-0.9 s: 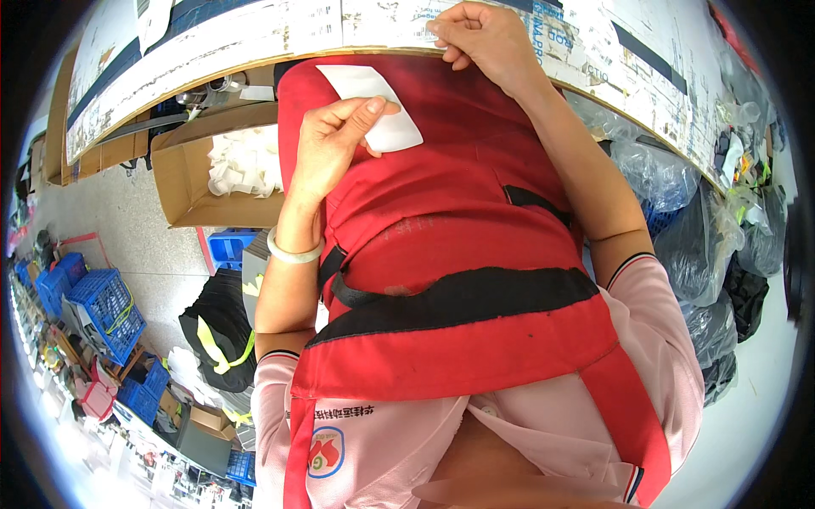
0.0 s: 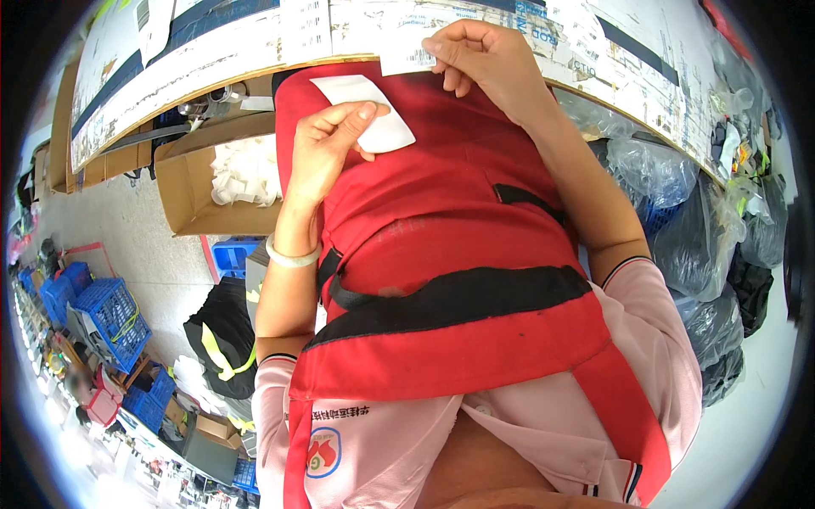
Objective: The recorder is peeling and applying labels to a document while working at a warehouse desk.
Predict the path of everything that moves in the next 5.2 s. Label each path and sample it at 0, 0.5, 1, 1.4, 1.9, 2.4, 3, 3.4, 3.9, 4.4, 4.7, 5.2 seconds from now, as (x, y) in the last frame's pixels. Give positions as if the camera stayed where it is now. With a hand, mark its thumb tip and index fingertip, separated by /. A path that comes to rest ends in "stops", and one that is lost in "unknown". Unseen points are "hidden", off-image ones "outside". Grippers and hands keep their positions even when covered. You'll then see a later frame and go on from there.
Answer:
white label backing sheet: (367, 112) (358, 119) (365, 114) (357, 122) (321, 129) (221, 181) hidden hidden hidden hidden hidden hidden
small white printed label strip: (409, 56) (391, 94) (411, 96) (466, 87) (461, 97) (621, 53) hidden hidden hidden hidden hidden hidden
left hand: (368, 109)/(383, 112) (355, 112)/(369, 108) (373, 117)/(380, 110) (357, 123)/(366, 119) (312, 133)/(316, 122) (228, 175)/(228, 167) (273, 118)/(275, 108) (336, 97)/(339, 87) (369, 63)/(365, 42) (377, 60)/(371, 40) (361, 55)/(362, 37) (370, 53)/(368, 35)
right hand: (432, 46)/(429, 52) (430, 58)/(423, 48) (424, 91)/(419, 88) (487, 93)/(481, 82) (493, 98)/(487, 87) (608, 45)/(615, 34) (429, 54)/(427, 38) (373, 40)/(370, 22) (470, 46)/(470, 36) (457, 51)/(458, 36) (468, 40)/(466, 29) (477, 46)/(468, 39)

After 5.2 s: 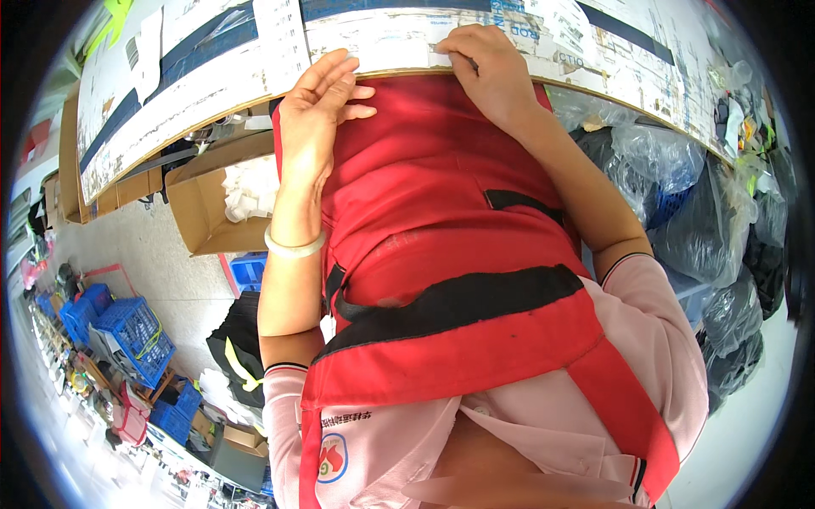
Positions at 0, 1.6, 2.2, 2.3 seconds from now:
left hand: (349, 75)/(346, 56) (362, 92)/(357, 66) (296, 126)/(320, 134) (287, 125)/(317, 131)
right hand: (455, 52)/(445, 46) (426, 65)/(426, 28) (304, 93)/(297, 82) (303, 93)/(298, 83)

